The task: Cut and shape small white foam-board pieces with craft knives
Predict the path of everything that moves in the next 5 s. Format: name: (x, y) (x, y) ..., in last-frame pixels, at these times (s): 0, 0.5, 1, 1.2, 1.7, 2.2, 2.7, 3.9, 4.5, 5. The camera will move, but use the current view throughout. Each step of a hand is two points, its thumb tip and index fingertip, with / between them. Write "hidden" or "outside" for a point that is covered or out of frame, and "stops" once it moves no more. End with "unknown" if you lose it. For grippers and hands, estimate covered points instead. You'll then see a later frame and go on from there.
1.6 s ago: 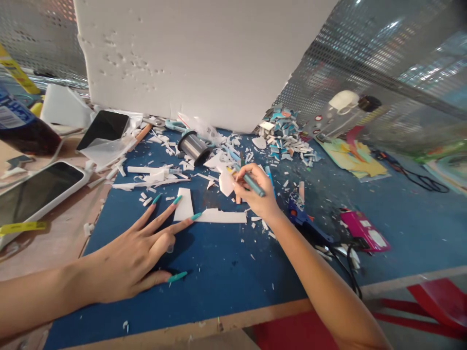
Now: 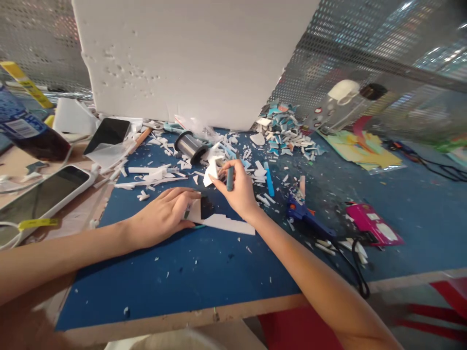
teal pen: (230, 177) (232, 202) (218, 218) (219, 213) (222, 205) (224, 199) (248, 195) (220, 201) (243, 192) (224, 200)
L-shaped white foam piece: (213, 221) (154, 190) (123, 210) stops
jagged white foam scrap: (213, 169) (197, 177) (191, 196) (192, 196) (202, 206) (205, 208) (196, 200) stops
clear pen cap: hidden hidden hidden hidden (167, 226) (185, 239) (181, 244) (184, 246) (185, 237) (175, 208)
left hand: (195, 218)/(196, 206) (136, 197)/(131, 192) (185, 216)/(176, 196) (184, 216)/(174, 204) (185, 230)/(171, 221) (181, 278)/(194, 245) (174, 282)/(189, 251) (173, 283)/(185, 249) (182, 265)/(186, 240) (177, 207)/(184, 201)
right hand: (211, 177)/(225, 172) (212, 197)/(221, 196) (196, 215)/(208, 211) (197, 214)/(208, 206) (205, 210)/(211, 203) (210, 192)/(215, 194) (223, 178)/(220, 196) (205, 224)/(206, 195) (235, 184)/(222, 185) (240, 188)/(220, 207)

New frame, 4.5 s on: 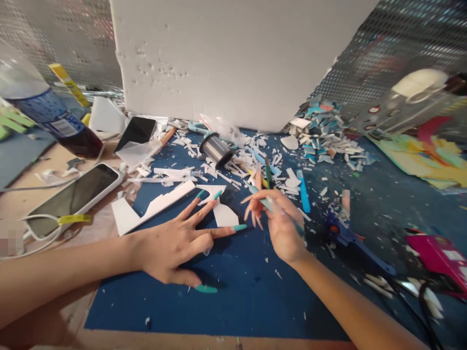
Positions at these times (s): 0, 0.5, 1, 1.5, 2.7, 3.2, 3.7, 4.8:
teal pen: (281, 214) (260, 225) (241, 242) (242, 277) (232, 222) (260, 241) (318, 198) (265, 255)
L-shaped white foam piece: (146, 214) (146, 214) (146, 214) (146, 214) (144, 196) (145, 207) (183, 226) (221, 237)
jagged white foam scrap: (220, 207) (220, 207) (220, 207) (220, 207) (211, 207) (225, 223) (272, 169) (247, 151)
clear pen cap: (207, 252) (198, 221) hidden hidden (230, 192) (256, 203) hidden (243, 219)
left hand: (203, 284)/(207, 256) (201, 220)/(207, 213) (207, 237)/(212, 227) (204, 281)/(207, 263) (179, 201)/(183, 189) (191, 208)/(185, 189) (205, 268)/(221, 259) (206, 243)/(206, 210)
right hand: (271, 203)/(253, 200) (282, 212)/(255, 232) (242, 235)/(226, 268) (243, 248)/(235, 293) (217, 235)/(225, 234) (243, 255)/(252, 256) (281, 192)/(299, 188) (252, 253)/(250, 260)

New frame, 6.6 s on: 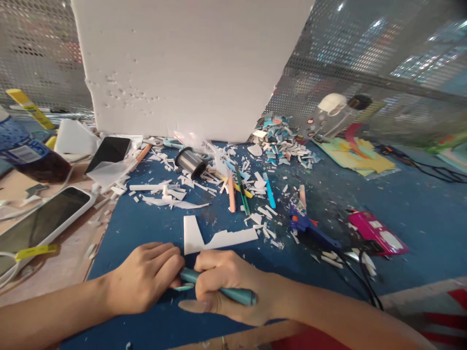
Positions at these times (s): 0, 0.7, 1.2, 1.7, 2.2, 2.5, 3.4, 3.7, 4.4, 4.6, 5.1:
teal pen: (217, 287) (269, 227) (221, 215) (217, 216) (216, 216) (216, 217) (220, 226) stops
clear pen cap: (178, 266) (176, 286) (182, 280) (181, 276) (181, 276) (181, 276) (179, 279) (179, 278) (178, 281) (178, 279) (177, 276)
left hand: (181, 274)/(179, 281) (174, 320)/(177, 279) (173, 326)/(180, 279) (169, 314)/(179, 274) (170, 310)/(179, 274) (172, 307)/(179, 272) (170, 307)/(181, 277) (171, 304)/(181, 275) (168, 302)/(178, 280) stops
right hand: (189, 306)/(212, 312) (248, 211)/(241, 217) (194, 210)/(215, 223) (193, 210)/(212, 225) (193, 209)/(214, 223) (193, 210)/(212, 225) (195, 220)/(218, 233) (194, 218)/(216, 232) (196, 220)/(218, 235) stops

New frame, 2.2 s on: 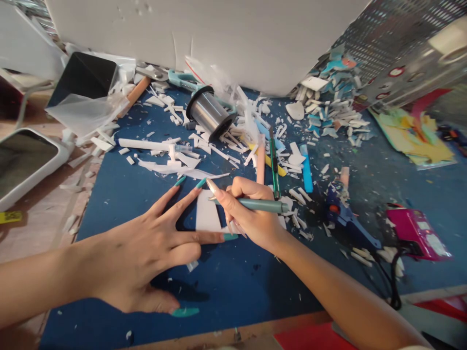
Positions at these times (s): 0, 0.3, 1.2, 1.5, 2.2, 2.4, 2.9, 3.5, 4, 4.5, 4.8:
teal pen: (250, 204) (249, 205) (256, 221) (253, 219) (255, 224) (255, 224) (253, 223) (249, 225) (247, 228) (245, 230) (258, 216)
left hand: (179, 305)/(190, 263) (181, 302)/(190, 262) (179, 301)/(192, 267) (180, 298)/(193, 264) (176, 294)/(188, 270) (175, 295)/(189, 269) (176, 294)/(192, 264) (174, 291)/(189, 264) (173, 287)/(190, 262) (172, 293)/(185, 267) (173, 288)/(192, 265)
right hand: (215, 190)/(243, 212) (215, 190)/(240, 214) (217, 205)/(250, 227) (216, 202)/(247, 225) (219, 205)/(249, 231) (220, 207)/(250, 233) (218, 204)/(246, 230) (214, 208)/(244, 232) (210, 217)/(241, 238) (205, 229)/(239, 245) (222, 203)/(252, 225)

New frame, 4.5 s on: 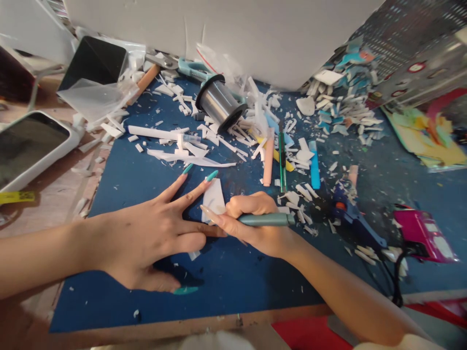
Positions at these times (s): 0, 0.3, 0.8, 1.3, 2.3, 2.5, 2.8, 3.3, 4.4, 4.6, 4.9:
teal pen: (254, 220) (268, 207) (265, 207) (263, 207) (270, 210) (274, 211) (277, 211) (269, 209) (259, 214) stops
left hand: (179, 278)/(192, 254) (179, 273)/(199, 253) (179, 270)/(206, 253) (180, 272)/(202, 251) (181, 272)/(196, 250) (180, 274)/(196, 251) (180, 271)/(198, 249) (180, 269)/(200, 251) (181, 278)/(197, 250) (180, 271)/(193, 251) (180, 272)/(198, 250)
right hand: (213, 218)/(247, 235) (231, 193)/(261, 216) (228, 192)/(258, 214) (225, 195)/(256, 216) (235, 191)/(268, 215) (237, 193)/(270, 216) (240, 196)/(274, 217) (232, 191)/(259, 215) (223, 200)/(253, 220) (220, 203)/(254, 222) (219, 207)/(255, 222)

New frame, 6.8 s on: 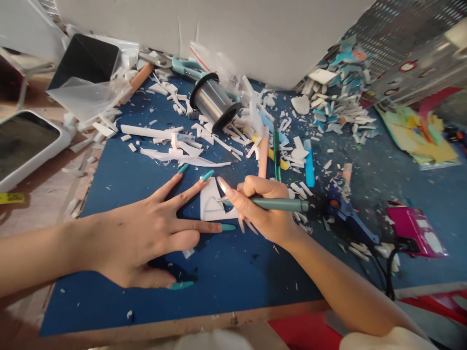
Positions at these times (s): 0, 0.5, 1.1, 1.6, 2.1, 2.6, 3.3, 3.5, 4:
teal pen: (265, 203) (256, 203) (258, 201) (262, 202) (267, 203) (258, 201) (256, 204) (253, 206) (252, 212)
right hand: (227, 189)/(259, 210) (218, 192)/(247, 212) (224, 189)/(249, 209) (227, 187)/(259, 209) (231, 186)/(264, 210) (222, 188)/(251, 209) (218, 191)/(249, 211) (218, 197)/(247, 213) (215, 205)/(242, 222)

